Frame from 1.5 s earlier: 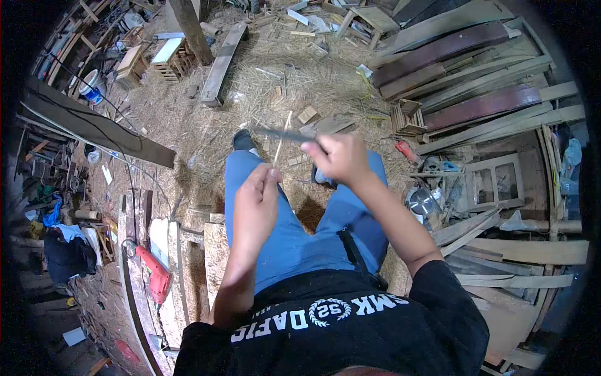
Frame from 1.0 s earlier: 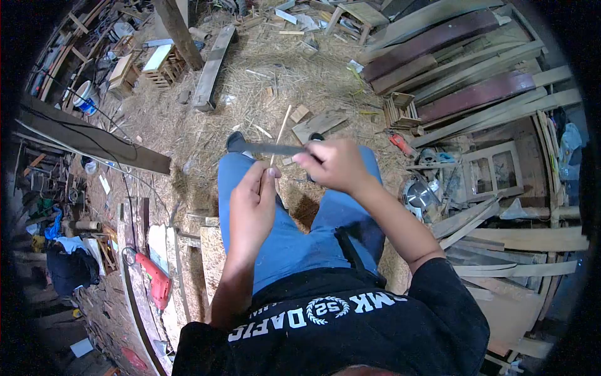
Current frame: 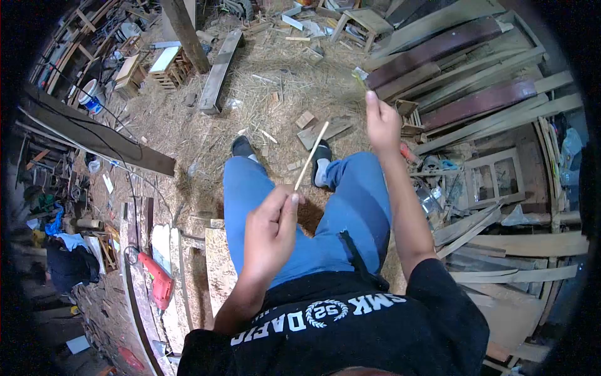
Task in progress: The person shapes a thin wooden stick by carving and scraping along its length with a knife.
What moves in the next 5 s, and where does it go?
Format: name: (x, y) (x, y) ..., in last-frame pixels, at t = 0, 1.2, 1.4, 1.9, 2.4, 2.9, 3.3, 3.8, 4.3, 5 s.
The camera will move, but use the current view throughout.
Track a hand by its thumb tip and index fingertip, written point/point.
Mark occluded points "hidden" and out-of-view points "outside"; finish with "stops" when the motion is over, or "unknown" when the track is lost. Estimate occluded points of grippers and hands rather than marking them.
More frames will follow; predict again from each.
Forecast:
thin wooden stick: (309, 160) (333, 155) (333, 161) (327, 148) (357, 174) (390, 195) (375, 198) (384, 190) (402, 162) (363, 122)
knife with black handle: (364, 87) (390, 97) (395, 99) (331, 177) (348, 205) (377, 205) (429, 180) (368, 226) (405, 153) (429, 111)
left hand: (290, 191)/(294, 195) (319, 200)/(319, 195) (318, 200)/(323, 202) (313, 195)/(324, 197) (336, 223)/(342, 224) (362, 241)/(369, 245) (357, 233)/(365, 240) (351, 239)/(356, 236) (373, 213)/(377, 220) (342, 174)/(352, 179)
right hand: (363, 95)/(364, 113) (350, 145)/(358, 146) (391, 120)/(387, 138) (344, 197)/(354, 192) (359, 218)/(379, 204) (390, 221)/(410, 212) (436, 200)/(429, 202) (383, 246)/(396, 225) (420, 174)/(424, 173) (434, 132)/(430, 153)

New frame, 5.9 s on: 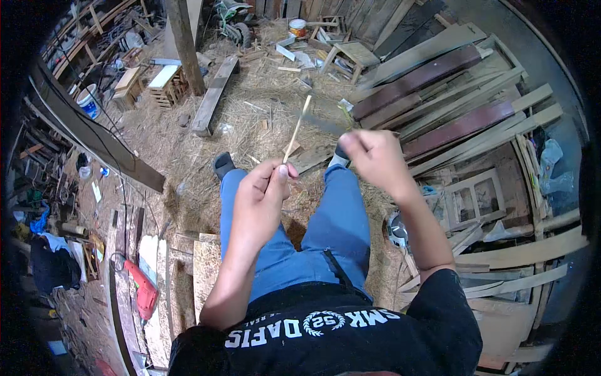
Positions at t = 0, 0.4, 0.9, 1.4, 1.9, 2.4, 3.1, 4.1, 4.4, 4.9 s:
thin wooden stick: (295, 134) (291, 118) (294, 131) (307, 132) (305, 132) (321, 152) (323, 146) (311, 157) (311, 163) (310, 163)
knife with black handle: (333, 129) (323, 131) (332, 95) (327, 107) (321, 120) (350, 109) (342, 119) (313, 132) stops
left hand: (284, 167)/(295, 174) (281, 157)/(290, 166) (278, 156)/(288, 167) (293, 159)/(299, 168) (297, 162)/(302, 168) (310, 184)/(314, 191) (304, 179)/(309, 186) (296, 181)/(302, 194) (297, 188)/(301, 202) (292, 188)/(297, 203)
right hand: (339, 140)/(356, 151) (330, 144)/(360, 151) (342, 103)/(362, 123) (342, 90)/(359, 115) (327, 130)/(345, 141) (357, 121)/(367, 141) (356, 140)/(354, 148) (328, 143)/(338, 155) (332, 141)/(337, 156) (328, 146)/(330, 160)

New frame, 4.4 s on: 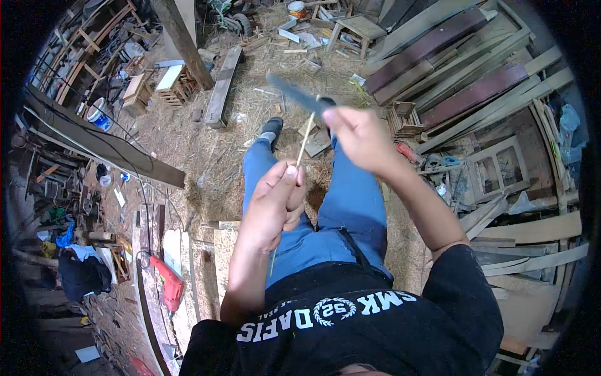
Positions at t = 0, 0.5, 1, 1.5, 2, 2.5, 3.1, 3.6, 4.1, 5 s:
thin wooden stick: (305, 138) (307, 139) (301, 139) (303, 134) (308, 131) (308, 126) (303, 124) (304, 128) (292, 115) (311, 125)
knife with black handle: (310, 102) (311, 106) (311, 104) (319, 95) (325, 93) (314, 97) (306, 111) (359, 69) (283, 139) (307, 141)
left hand: (294, 165)/(300, 179) (291, 165)/(298, 180) (286, 165)/(291, 181) (286, 166)/(292, 177) (290, 161)/(295, 168) (288, 157)/(293, 164) (288, 157)/(293, 163) (282, 162)/(285, 168) (274, 155)/(284, 162) (295, 166)/(297, 171)
right hand: (327, 113)/(337, 129) (324, 119)/(330, 134) (323, 118)/(329, 138) (326, 107)/(332, 127) (330, 112)/(334, 130) (315, 116)/(328, 133) (315, 129)/(325, 143) (364, 82)/(362, 104) (306, 142)/(304, 123) (322, 135)/(351, 72)

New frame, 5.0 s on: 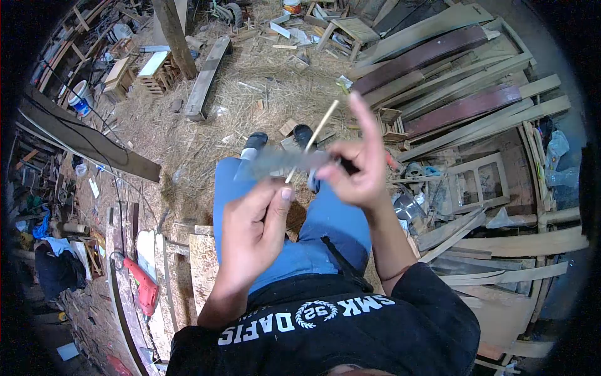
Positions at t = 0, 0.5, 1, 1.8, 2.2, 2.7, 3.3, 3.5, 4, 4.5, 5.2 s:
thin wooden stick: (309, 145) (303, 137) (301, 145) (294, 153) (300, 148) (298, 163) (311, 162) (298, 158) (251, 138) (242, 136) (311, 158)
knife with black handle: (302, 162) (288, 171) (293, 164) (305, 151) (288, 176) (312, 159) (304, 175) (311, 158) (336, 122) (322, 137) (368, 131)
left hand: (288, 191)/(289, 196) (278, 185)/(287, 192) (281, 184)/(291, 192) (277, 192)/(287, 200) (282, 188)/(289, 199) (285, 192)/(293, 204) (295, 191)/(302, 204) (288, 183)/(296, 194) (251, 143)/(254, 136) (252, 143)/(251, 134) (225, 138)/(257, 156)
right hand: (320, 157)/(360, 88) (306, 181)/(331, 111) (310, 178)/(331, 108) (322, 160)/(340, 108) (312, 181)/(324, 128) (327, 167)/(342, 124) (325, 179)/(345, 128) (320, 169)/(334, 122) (344, 146)/(341, 134) (311, 158)/(309, 146) (357, 152)/(363, 151)

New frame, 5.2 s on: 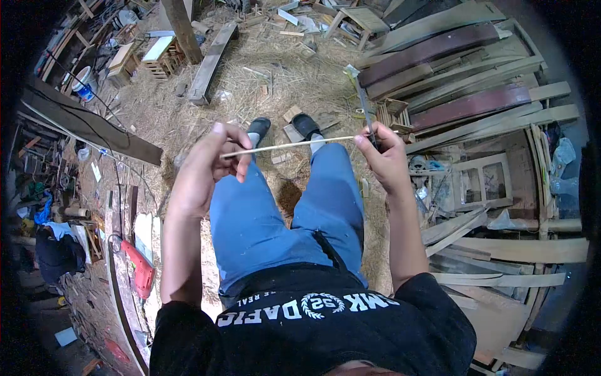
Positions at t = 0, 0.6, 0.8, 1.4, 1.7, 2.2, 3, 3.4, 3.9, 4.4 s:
thin wooden stick: (305, 143) (350, 96) (343, 80) (353, 80) (350, 75) (327, 81) (324, 106) (319, 111) (312, 85) (305, 105)
knife with black handle: (367, 118) (395, 118) (335, 145) (311, 162) (309, 169) (308, 145) (356, 97) (348, 88) (296, 141) (323, 122)
left hand: (215, 120)/(248, 138) (293, 150)/(294, 167) (293, 150)/(298, 166) (295, 176)/(303, 181) (294, 184)/(297, 185) (288, 183)/(293, 189) (278, 183)/(285, 191) (287, 175)/(296, 185) (276, 152)/(287, 166) (276, 171)/(283, 185)
right hand: (355, 139)/(361, 139) (391, 138)/(400, 122) (348, 158)/(357, 145) (321, 174)/(337, 158) (315, 181)/(335, 160) (319, 154)/(339, 146) (349, 109)/(332, 125) (323, 108)/(316, 110) (306, 144)/(313, 146) (332, 103)/(338, 109)

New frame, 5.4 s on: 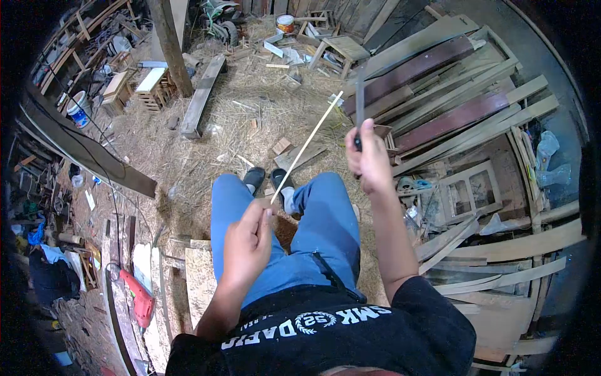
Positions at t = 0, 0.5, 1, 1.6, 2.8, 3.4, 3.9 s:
thin wooden stick: (305, 146) (311, 151) (315, 148) (308, 140) (305, 164) (304, 157) (286, 163)
knife with black handle: (360, 118) (357, 112) (351, 118) (289, 180) hidden (289, 198) (283, 184)
left hand: (268, 211)/(271, 211) (273, 208)/(275, 208) (288, 196)/(294, 197) (278, 192)/(279, 199) (284, 214)/(287, 219) (282, 206)/(288, 215) (270, 210)/(275, 218)
right hand: (367, 120)/(350, 144) (331, 125)/(324, 126) (324, 134)/(318, 138) (297, 190)/(306, 182) (322, 163)/(332, 165) (297, 205)/(312, 197) (293, 185)/(311, 179)

